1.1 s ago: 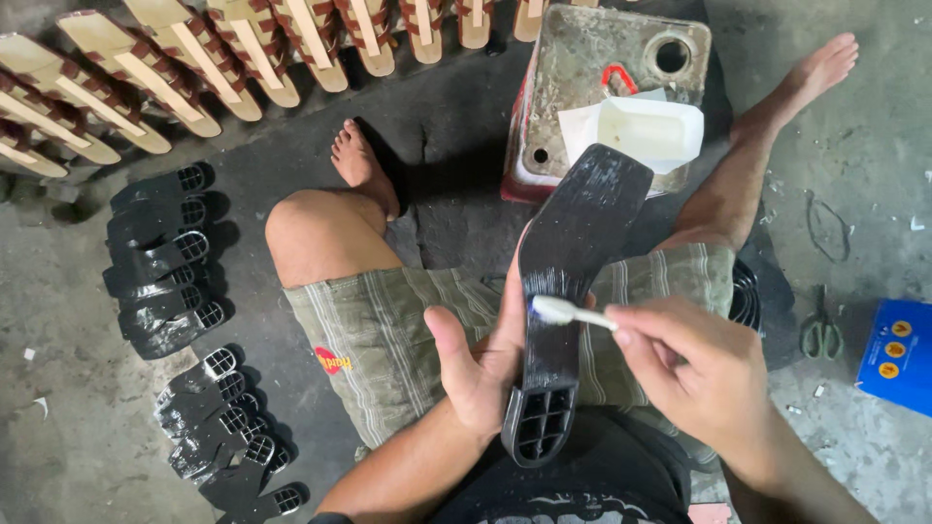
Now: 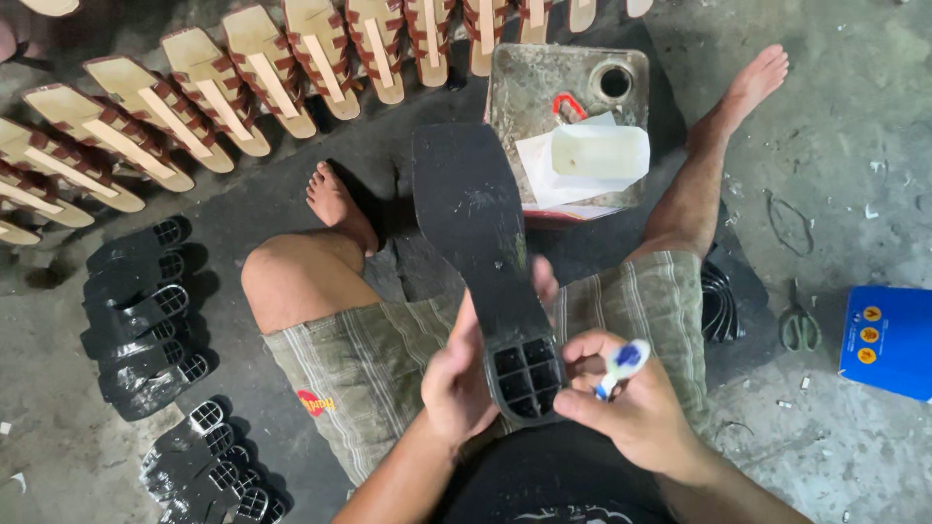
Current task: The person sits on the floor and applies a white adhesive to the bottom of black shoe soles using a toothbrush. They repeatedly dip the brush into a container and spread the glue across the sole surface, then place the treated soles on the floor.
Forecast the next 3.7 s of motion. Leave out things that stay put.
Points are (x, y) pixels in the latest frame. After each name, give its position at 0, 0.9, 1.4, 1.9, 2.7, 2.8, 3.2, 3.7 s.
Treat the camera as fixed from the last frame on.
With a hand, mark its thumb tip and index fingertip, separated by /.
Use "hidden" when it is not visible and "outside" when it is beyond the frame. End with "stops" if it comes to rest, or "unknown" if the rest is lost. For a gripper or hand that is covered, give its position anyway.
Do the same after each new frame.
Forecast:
black shoe sole: (492, 265) (469, 236) (433, 233) (359, 374) (436, 404) (422, 403) (160, 390) (254, 483)
white toothbrush: (617, 374) (640, 229) (581, 347) (574, 324) (518, 320) (540, 264) (585, 210) (589, 174)
left hand: (447, 341)/(495, 258) (466, 335)/(481, 293) (464, 356)/(469, 300) (489, 376)/(466, 298) (519, 344)/(484, 315) (512, 352)/(473, 310) (238, 404)/(230, 372) (295, 461)/(303, 442)
right hand: (562, 404)/(566, 363) (670, 246)/(664, 235) (603, 347)/(600, 330) (598, 337)/(600, 320) (555, 312)/(554, 291) (569, 289)/(570, 272) (600, 239)/(604, 231) (585, 238)/(587, 222)

